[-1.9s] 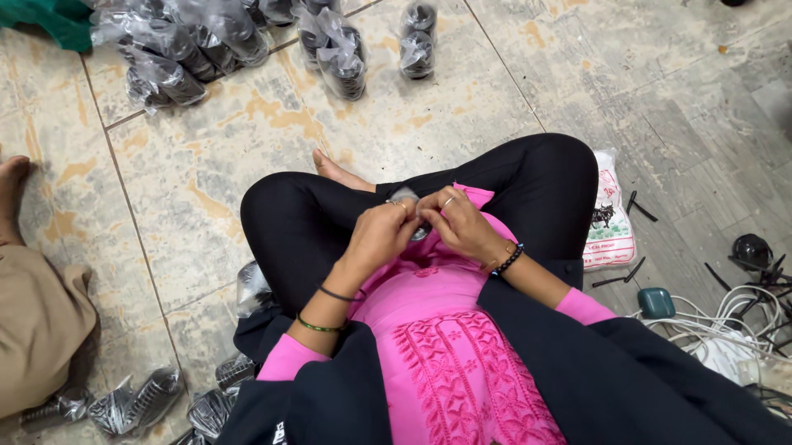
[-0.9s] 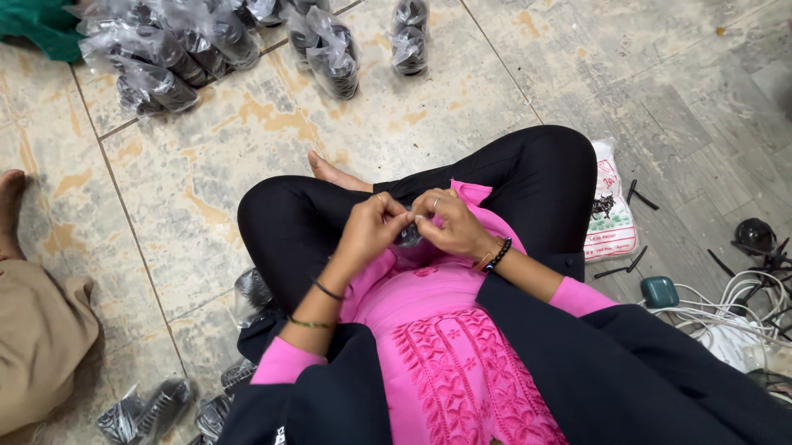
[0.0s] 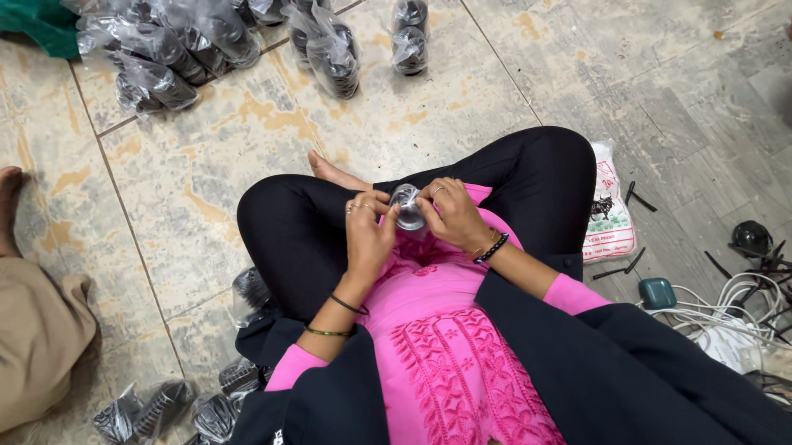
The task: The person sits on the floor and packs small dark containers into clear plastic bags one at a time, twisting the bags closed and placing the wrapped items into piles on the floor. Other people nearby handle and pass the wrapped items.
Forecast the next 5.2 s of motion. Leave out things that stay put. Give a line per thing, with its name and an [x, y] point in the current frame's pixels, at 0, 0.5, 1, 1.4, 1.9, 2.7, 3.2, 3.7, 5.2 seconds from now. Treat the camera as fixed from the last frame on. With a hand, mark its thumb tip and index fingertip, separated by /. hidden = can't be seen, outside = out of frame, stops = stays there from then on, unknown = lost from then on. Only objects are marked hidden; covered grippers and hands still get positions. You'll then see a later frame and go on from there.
dark container stack in clear plastic bag: [407, 208] [405, 206] [419, 219] [420, 237] [415, 241] [409, 222] [404, 199] [322, 178] hidden
dark container stack in clear plastic bag: [408, 52] [408, 52] [408, 52] [408, 52] [408, 52] [408, 52] [408, 52] [408, 52] [416, 185]
left hand: [396, 208]/[387, 214] [396, 212]/[388, 212] [417, 206]/[422, 207] [418, 209]/[416, 204] [414, 212]/[412, 209] [405, 207]/[409, 208] [397, 206]/[392, 207] [341, 190]/[316, 166] [387, 154]/[383, 155]
right hand: [418, 202]/[423, 201] [420, 202]/[427, 201] [424, 203]/[429, 200] [426, 205]/[423, 199] [422, 217]/[425, 212] [416, 211]/[419, 205] [417, 201]/[424, 198] [396, 180]/[396, 180] [446, 166]/[419, 148]

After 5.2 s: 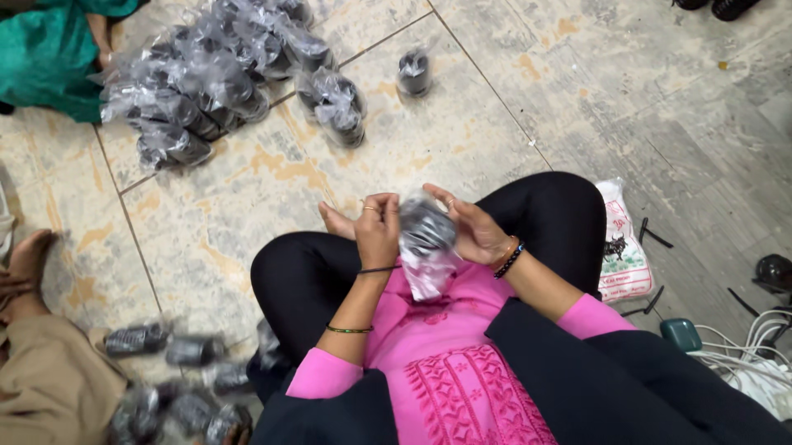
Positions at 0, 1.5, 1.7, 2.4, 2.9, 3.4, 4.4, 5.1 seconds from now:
dark container stack in clear plastic bag: [424, 231] [421, 276] [413, 256] [417, 260] [426, 266] [417, 255] [427, 238] [408, 240]
left hand: [394, 199]/[391, 199] [398, 283]/[390, 271] [395, 259]/[383, 251] [400, 219]/[405, 233] [427, 255]/[410, 260] [412, 246]/[405, 249] [404, 231]/[393, 237] [401, 227]/[399, 233]
right hand: [453, 211]/[425, 192] [459, 270]/[464, 255] [458, 246]/[463, 235] [434, 287]/[428, 280] [431, 245]/[430, 242] [423, 250]/[428, 244] [422, 245]/[420, 223] [418, 260]/[417, 254]

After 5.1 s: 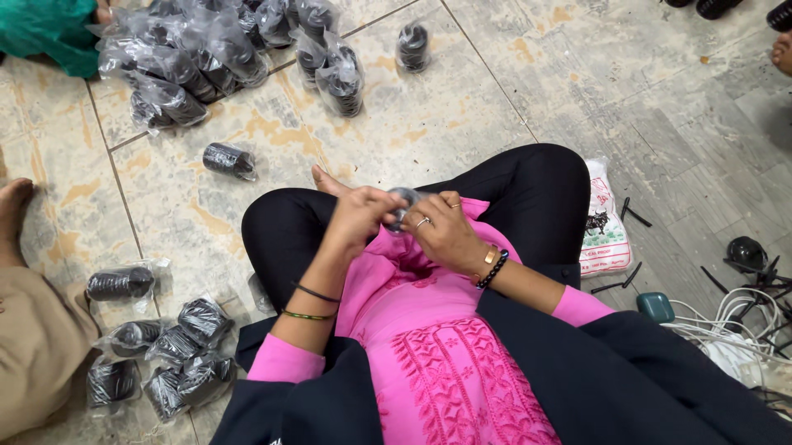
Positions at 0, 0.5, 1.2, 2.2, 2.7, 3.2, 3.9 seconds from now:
dark container stack in clear plastic bag: [400, 209] [414, 215] [406, 216] [402, 213] [385, 188] [108, 314] [114, 305]
dark container stack in tied clear bag: [228, 159] [228, 159] [228, 159] [228, 159] [228, 159] [228, 159] [49, 150]
left hand: [393, 197]/[391, 203] [412, 206]/[405, 208] [402, 202]/[396, 204] [395, 198]/[389, 201] [372, 192]/[368, 198] [149, 278]/[101, 279] [198, 177]/[170, 182]
right hand: [408, 224]/[408, 218] [422, 204]/[420, 196] [409, 210]/[412, 204] [411, 207]/[411, 198] [400, 189]/[406, 186] [401, 203]/[405, 197] [438, 102]/[444, 102]

